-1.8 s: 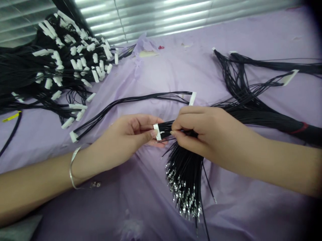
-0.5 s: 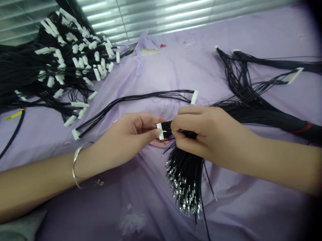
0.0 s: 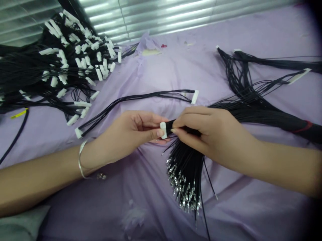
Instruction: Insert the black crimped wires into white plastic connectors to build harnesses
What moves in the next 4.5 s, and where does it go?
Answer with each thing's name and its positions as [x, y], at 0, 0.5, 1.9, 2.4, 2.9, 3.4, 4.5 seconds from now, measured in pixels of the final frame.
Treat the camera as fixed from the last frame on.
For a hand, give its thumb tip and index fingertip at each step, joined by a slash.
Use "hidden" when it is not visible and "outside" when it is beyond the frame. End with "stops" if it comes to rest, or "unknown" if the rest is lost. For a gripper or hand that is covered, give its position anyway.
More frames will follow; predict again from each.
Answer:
left hand: [169, 133]/[174, 125] [170, 135]/[171, 127] [168, 129]/[175, 126] [167, 127]/[168, 124] [166, 127]/[169, 124] [165, 126]/[165, 122] [167, 129]/[172, 125]
right hand: [176, 129]/[176, 135] [174, 131]/[176, 139] [179, 127]/[182, 131] [182, 129]/[184, 132] [178, 129]/[181, 135] [180, 130]/[181, 136] [178, 131]/[184, 141]

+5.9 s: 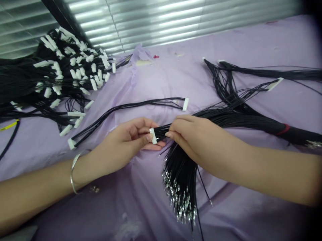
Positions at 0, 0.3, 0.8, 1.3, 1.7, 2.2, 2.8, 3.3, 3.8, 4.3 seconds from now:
black wire harness with white connectors: [215, 108] [216, 107] [222, 107] [213, 108] [216, 108] [214, 106] [213, 105] [220, 102] [214, 98] [210, 102]
left hand: [160, 135]/[161, 129] [159, 134]/[161, 128] [163, 135]/[165, 131] [153, 124]/[157, 118] [159, 130]/[166, 126] [158, 130]/[163, 126] [159, 129]/[163, 125] [161, 129]/[166, 124] [158, 138]/[167, 126] [161, 141]/[172, 137]
right hand: [175, 134]/[174, 141] [167, 137]/[168, 144] [164, 136]/[165, 143] [167, 146]/[170, 145] [169, 132]/[170, 135] [170, 131]/[172, 135] [168, 130]/[171, 135] [167, 132]/[164, 135] [170, 135]/[166, 138] [170, 136]/[165, 143]

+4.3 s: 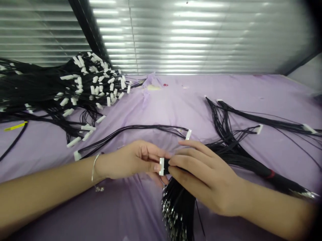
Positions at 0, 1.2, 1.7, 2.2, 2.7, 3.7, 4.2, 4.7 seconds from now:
black wire harness with white connectors: [214, 146] [218, 144] [222, 144] [221, 148] [218, 147] [236, 140] [303, 99] [320, 117]
left hand: [169, 172]/[179, 169] [168, 171]/[173, 166] [167, 167]/[170, 158] [167, 169]/[167, 158] [165, 169]/[167, 158] [169, 168]/[183, 149] [178, 215]/[190, 195] unknown
right hand: [179, 170]/[171, 174] [177, 175]/[172, 173] [178, 167]/[172, 163] [175, 165]/[168, 162] [175, 170]/[174, 165] [226, 138]/[216, 129] [289, 103]/[291, 103] [232, 117]/[224, 110]

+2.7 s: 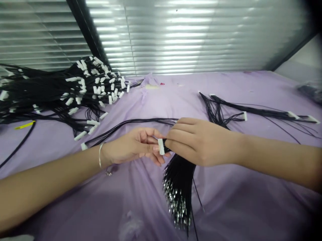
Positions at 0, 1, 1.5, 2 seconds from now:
black wire harness with white connectors: [207, 129] [222, 123] [272, 86] [287, 100]
left hand: [164, 151]/[165, 143] [167, 148]/[178, 133] [176, 193]/[187, 176] unknown
right hand: [171, 149]/[171, 149] [216, 126]/[208, 120] [264, 92]/[268, 93] [221, 108]/[215, 104]

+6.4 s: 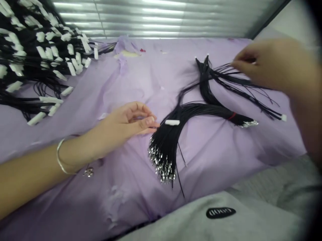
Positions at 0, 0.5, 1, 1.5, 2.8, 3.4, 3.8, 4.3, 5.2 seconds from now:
black wire harness with white connectors: [180, 66] [185, 94] [185, 93] [187, 81] [196, 80] [191, 81] [184, 86] [183, 90] [183, 92]
left hand: [157, 120]/[152, 119] [164, 149]/[162, 139] [161, 140]/[159, 130] [151, 111]/[154, 104] [148, 101]/[145, 109] [145, 114]/[144, 119] [146, 119]/[154, 117] [148, 119]/[154, 117] [149, 121]/[155, 120]

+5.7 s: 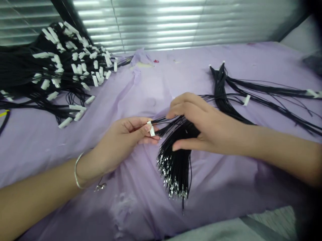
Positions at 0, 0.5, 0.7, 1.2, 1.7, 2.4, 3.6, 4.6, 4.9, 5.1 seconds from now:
black wire harness with white connectors: [201, 98] [208, 95] [210, 94] [210, 98] [208, 99] [212, 98] [210, 98] [209, 101] stops
left hand: [158, 125]/[165, 126] [155, 123]/[158, 125] [155, 124]/[158, 124] [160, 131]/[167, 130] [159, 132]/[167, 130] [161, 133]/[167, 132] [158, 128]/[161, 128] [161, 133]/[168, 133] [161, 134]/[169, 133] [161, 134]/[166, 135]
right hand: [173, 148]/[166, 122] [180, 123]/[178, 124] [181, 124]/[179, 124] [172, 128]/[174, 131] [170, 128]/[171, 130] [169, 129]/[170, 133] [195, 145]/[190, 152] [171, 135]/[171, 140] [169, 137]/[169, 139] [170, 137]/[172, 141]

